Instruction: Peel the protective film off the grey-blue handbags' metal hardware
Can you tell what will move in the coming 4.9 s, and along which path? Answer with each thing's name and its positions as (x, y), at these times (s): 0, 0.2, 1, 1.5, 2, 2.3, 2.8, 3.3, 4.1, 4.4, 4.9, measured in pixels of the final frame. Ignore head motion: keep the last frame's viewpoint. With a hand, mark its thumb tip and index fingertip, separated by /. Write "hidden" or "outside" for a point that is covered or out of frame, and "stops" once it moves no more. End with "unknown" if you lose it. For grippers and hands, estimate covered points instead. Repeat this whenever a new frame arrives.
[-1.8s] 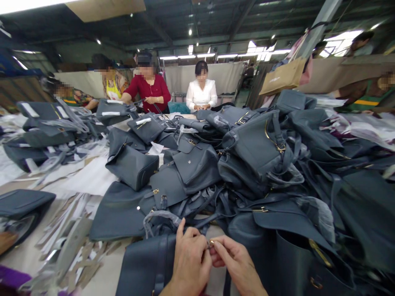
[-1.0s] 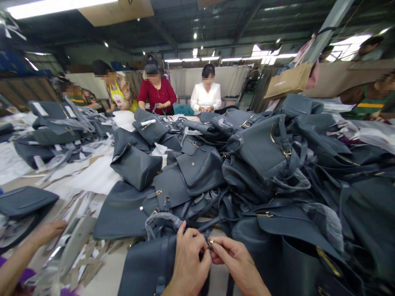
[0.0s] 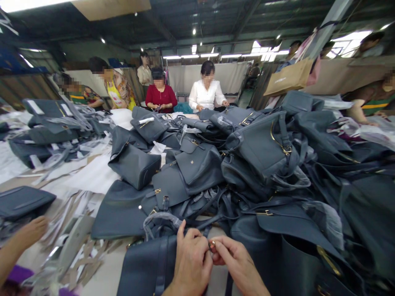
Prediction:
left hand: (203, 249)/(209, 257) (202, 248)/(207, 256) (198, 244)/(201, 253) (198, 243)/(198, 250) (197, 243)/(199, 251) (199, 245)/(201, 253) (195, 244)/(198, 250) (200, 248)/(204, 256) (198, 246)/(200, 255) stops
right hand: (212, 240)/(206, 249) (212, 240)/(209, 250) (206, 239)/(202, 243) (204, 237)/(203, 244) (207, 238)/(202, 232) (207, 238)/(207, 246) (212, 269)/(214, 284) (210, 239)/(209, 248) (217, 267)/(219, 278) (210, 240)/(215, 255) (205, 239)/(204, 250)

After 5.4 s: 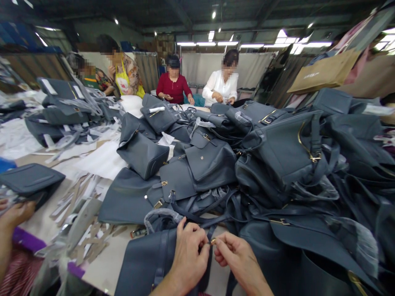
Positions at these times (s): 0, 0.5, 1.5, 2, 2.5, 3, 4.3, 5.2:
grey-blue handbag with wrapped handle: (160, 261) (160, 261) (162, 262) (165, 261) (192, 257) (196, 259) (192, 243) (192, 243)
left hand: (204, 245)/(207, 252) (202, 242)/(205, 249) (204, 246)/(208, 253) (222, 261)/(226, 267) unknown
right hand: (211, 239)/(213, 249) (216, 237)/(211, 244) (222, 260)/(219, 264) (173, 226)/(180, 227) (193, 200)/(194, 199) (191, 189)/(190, 193) unknown

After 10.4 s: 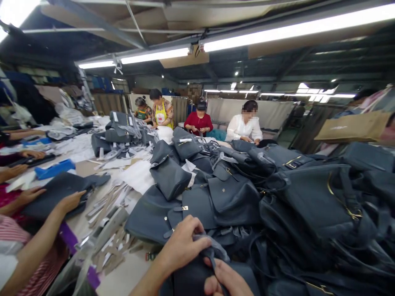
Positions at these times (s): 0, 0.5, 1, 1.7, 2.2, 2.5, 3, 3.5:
grey-blue handbag with wrapped handle: (204, 275) (213, 279) outside stops
left hand: (205, 241)/(202, 239) (209, 251)/(218, 254) (204, 280)/(199, 274) outside/(202, 290) (211, 293)/(201, 292) (211, 291)/outside outside/(204, 294) outside/(207, 295)

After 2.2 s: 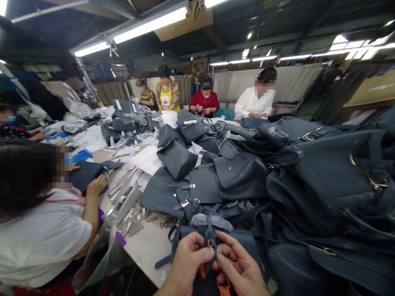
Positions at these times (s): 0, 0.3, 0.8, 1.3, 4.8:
left hand: (214, 250)/(206, 250) (214, 249)/(201, 255) (216, 253)/(208, 251) (218, 262)/(211, 252) unknown
right hand: (217, 254)/(216, 235) (213, 257)/(216, 234) (217, 255)/(218, 238) (218, 254)/(219, 249) outside

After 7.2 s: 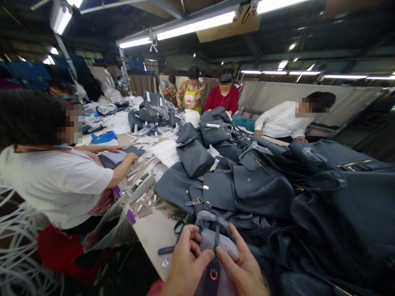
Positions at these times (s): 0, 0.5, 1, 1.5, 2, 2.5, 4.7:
grey-blue handbag with wrapped handle: (209, 259) (199, 262) (200, 265) (201, 264) (198, 264) (205, 264) (212, 259)
translucent white wrapping sheet: (222, 257) (217, 258) (207, 264) (210, 268) (207, 271) (211, 275) (216, 265)
left hand: (208, 254)/(200, 237) (201, 269)/(202, 283) (204, 282)/(203, 266) (201, 281)/(195, 289) (196, 286)/(197, 291) outside (214, 247)/(210, 232)
right hand: (219, 245)/(228, 225) (216, 243)/(223, 224) (208, 245)/(220, 223) (208, 236)/(221, 217) (201, 237)/(217, 204) (206, 230)/(217, 207) unknown

